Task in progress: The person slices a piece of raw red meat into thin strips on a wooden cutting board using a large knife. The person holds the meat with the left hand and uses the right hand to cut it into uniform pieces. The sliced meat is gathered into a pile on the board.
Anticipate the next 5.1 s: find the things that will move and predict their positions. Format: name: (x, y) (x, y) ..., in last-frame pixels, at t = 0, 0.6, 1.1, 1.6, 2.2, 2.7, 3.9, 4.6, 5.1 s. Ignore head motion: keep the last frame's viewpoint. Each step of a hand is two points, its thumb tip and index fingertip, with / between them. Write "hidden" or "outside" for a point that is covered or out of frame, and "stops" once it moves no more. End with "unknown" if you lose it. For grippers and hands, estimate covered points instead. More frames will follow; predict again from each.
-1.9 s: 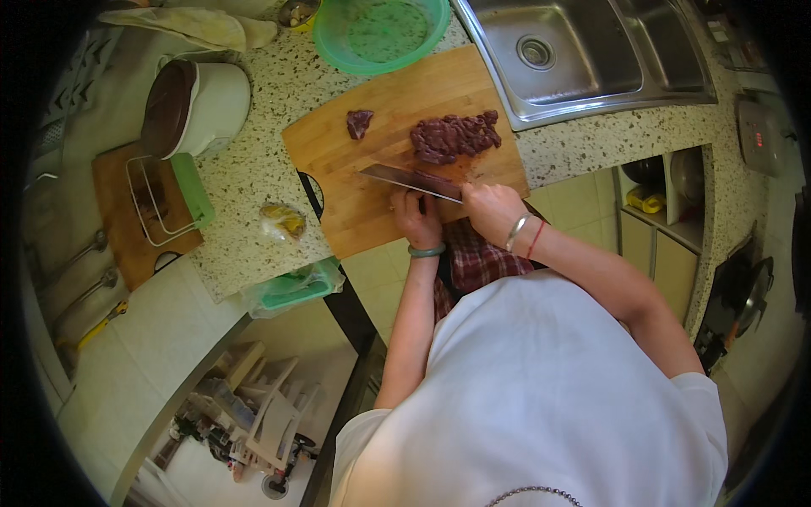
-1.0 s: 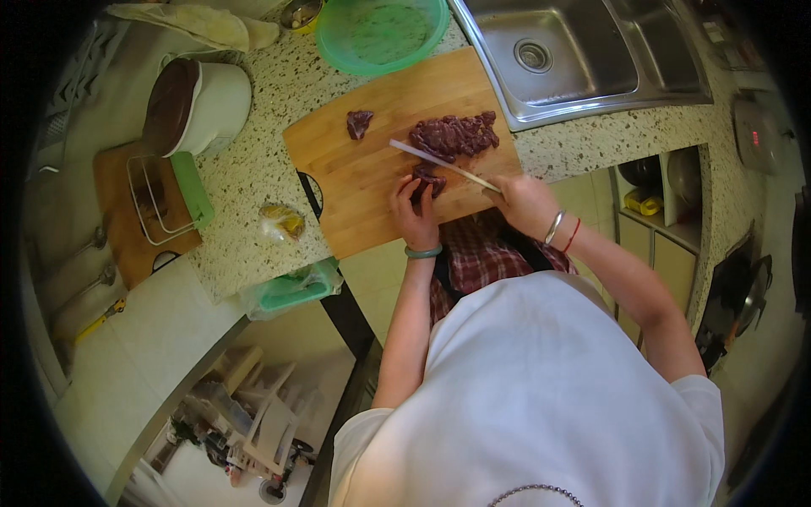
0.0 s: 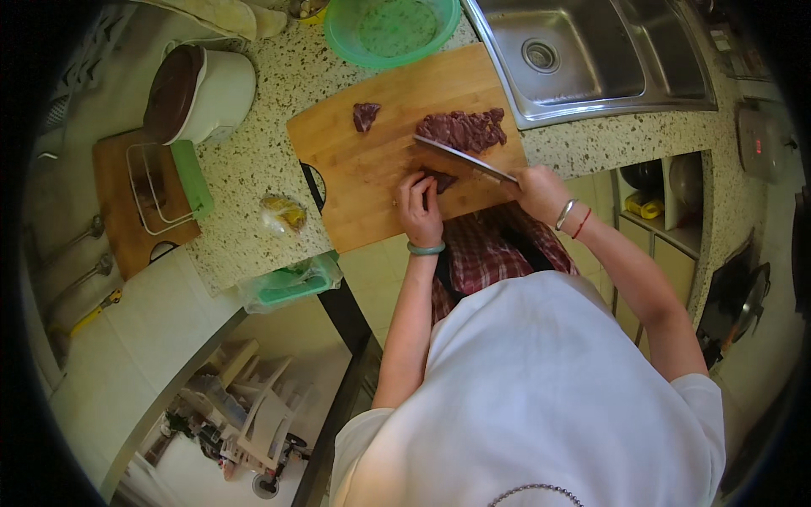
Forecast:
large steel kitchen knife: (464, 158) (454, 192) (447, 191) (419, 179) (414, 174) (448, 167) (416, 173) (458, 170) (455, 194)
right hand: (510, 186)/(514, 187) (508, 214)/(510, 209) (506, 215)/(507, 211) (477, 202)/(478, 198) (466, 190)/(469, 187) (494, 190)/(502, 189) (473, 194)/(474, 190) (508, 197)/(511, 193) (509, 220)/(509, 215)

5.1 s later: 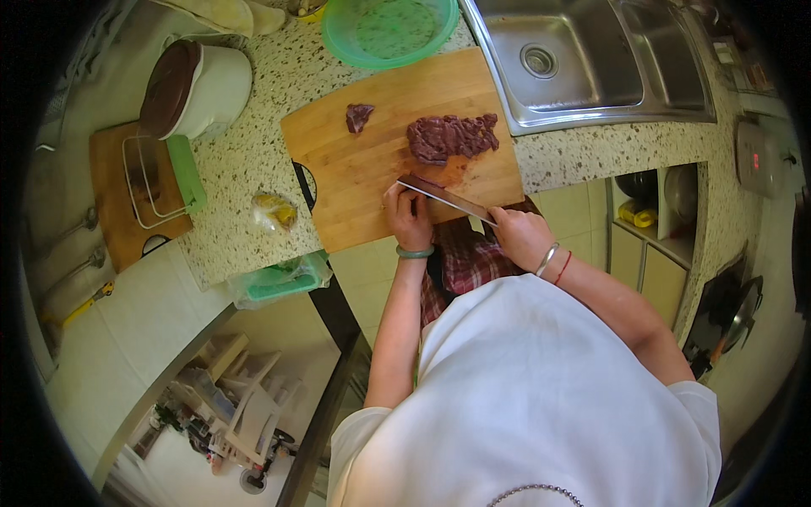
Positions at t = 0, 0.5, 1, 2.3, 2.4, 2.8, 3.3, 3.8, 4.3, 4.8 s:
large steel kitchen knife: (446, 198) (438, 195) (424, 185) (441, 191) (443, 194) (408, 179) (438, 173) (443, 188) (429, 170) (441, 145)
right hand: (499, 225)/(499, 221) (495, 228)/(496, 223) (480, 216)/(481, 213) (497, 218)/(500, 217) (499, 221)/(501, 219) (467, 204)/(468, 201) (484, 199)/(493, 202) (492, 213)/(499, 212) (477, 196)/(483, 195) (479, 180)/(487, 178)

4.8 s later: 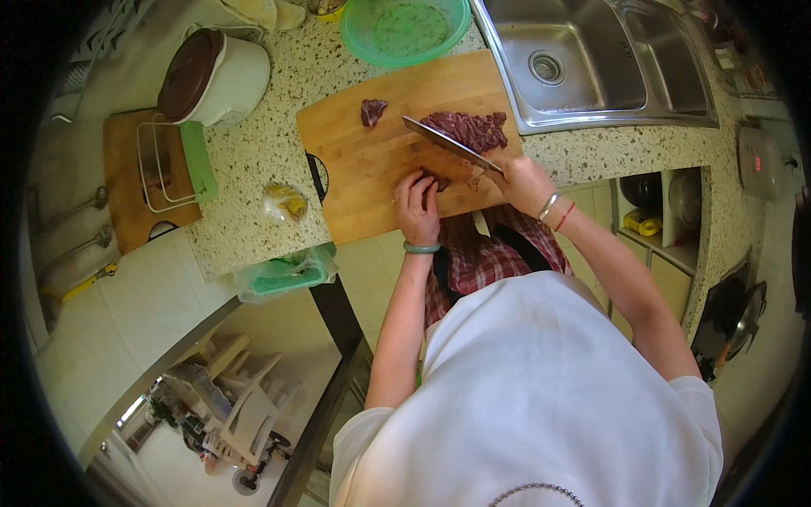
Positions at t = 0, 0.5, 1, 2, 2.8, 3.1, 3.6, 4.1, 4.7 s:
large steel kitchen knife: (451, 143) (450, 191) (441, 193) (406, 175) (439, 188) (404, 173) (453, 145) (440, 187) (440, 193)
piece of raw red meat: (436, 181) (431, 190) (426, 192) (426, 192) (426, 192) (427, 192) (434, 183) (429, 190) (425, 195)
right hand: (488, 177)/(495, 176) (497, 219)/(503, 218) (496, 224)/(497, 220) (459, 200)/(461, 198) (493, 219)/(494, 217) (460, 200)/(462, 198) (494, 182)/(498, 179) (492, 214)/(496, 210) (495, 227)/(497, 219)

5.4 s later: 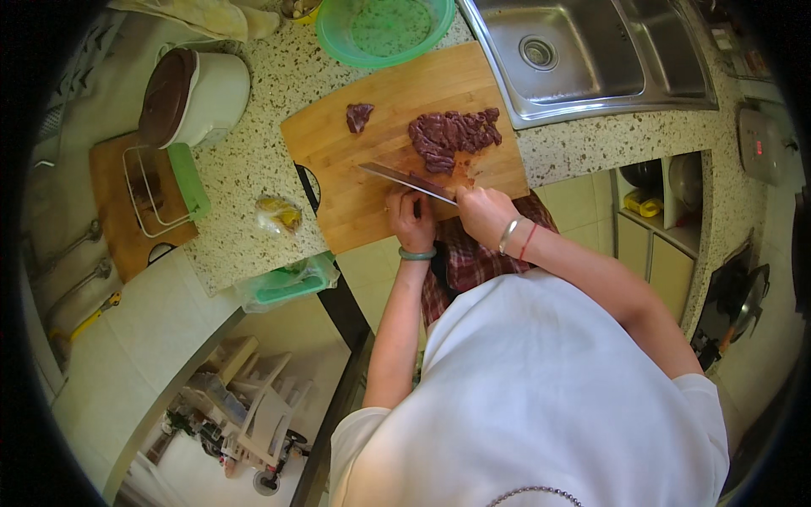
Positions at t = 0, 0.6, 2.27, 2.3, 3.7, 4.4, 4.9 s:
large steel kitchen knife: (411, 181) (429, 170) (438, 188) (438, 189) (409, 183) (404, 162) (434, 187)
right hand: (467, 208)/(467, 204) (478, 198)/(482, 194) (488, 212)/(493, 209) (489, 213)/(494, 210) (467, 209)/(468, 204) (452, 191)/(459, 190) (483, 207)/(490, 206)

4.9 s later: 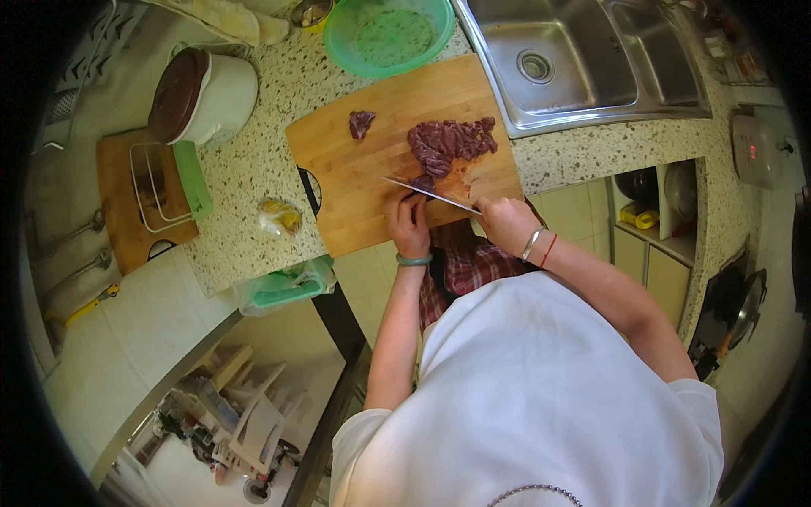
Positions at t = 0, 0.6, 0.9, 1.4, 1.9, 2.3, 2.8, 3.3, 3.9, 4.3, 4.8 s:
large steel kitchen knife: (432, 194) (390, 185) (441, 189) (437, 188) (435, 203) (432, 203) (407, 190) (402, 189) (433, 180) (420, 193) (447, 159)
right hand: (480, 214)/(486, 214) (448, 207)/(448, 205) (485, 207)/(488, 208) (481, 215)/(489, 214) (486, 230)/(490, 226) (485, 232)/(488, 228) (461, 216)/(463, 213) (458, 212)/(459, 209) (476, 202)/(483, 201) (471, 213)/(471, 212) (484, 191)/(495, 193)

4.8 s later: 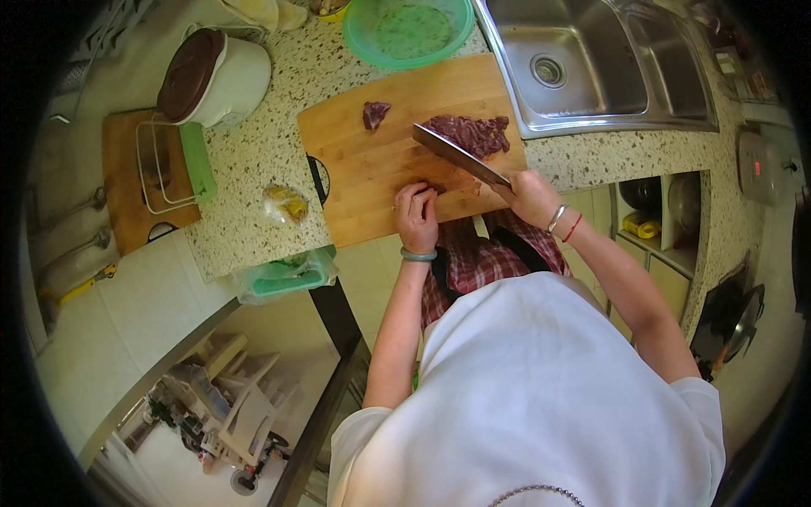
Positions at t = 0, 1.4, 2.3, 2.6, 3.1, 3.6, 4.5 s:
large steel kitchen knife: (459, 156) (453, 193) (452, 205) (453, 204) (446, 201) (409, 188) (446, 154)
right hand: (494, 190)/(504, 192) (494, 226)/(501, 227) (504, 234)/(507, 230) (506, 227)/(509, 226) (501, 224)/(504, 222) (465, 210)/(466, 207) (486, 192)/(495, 193)

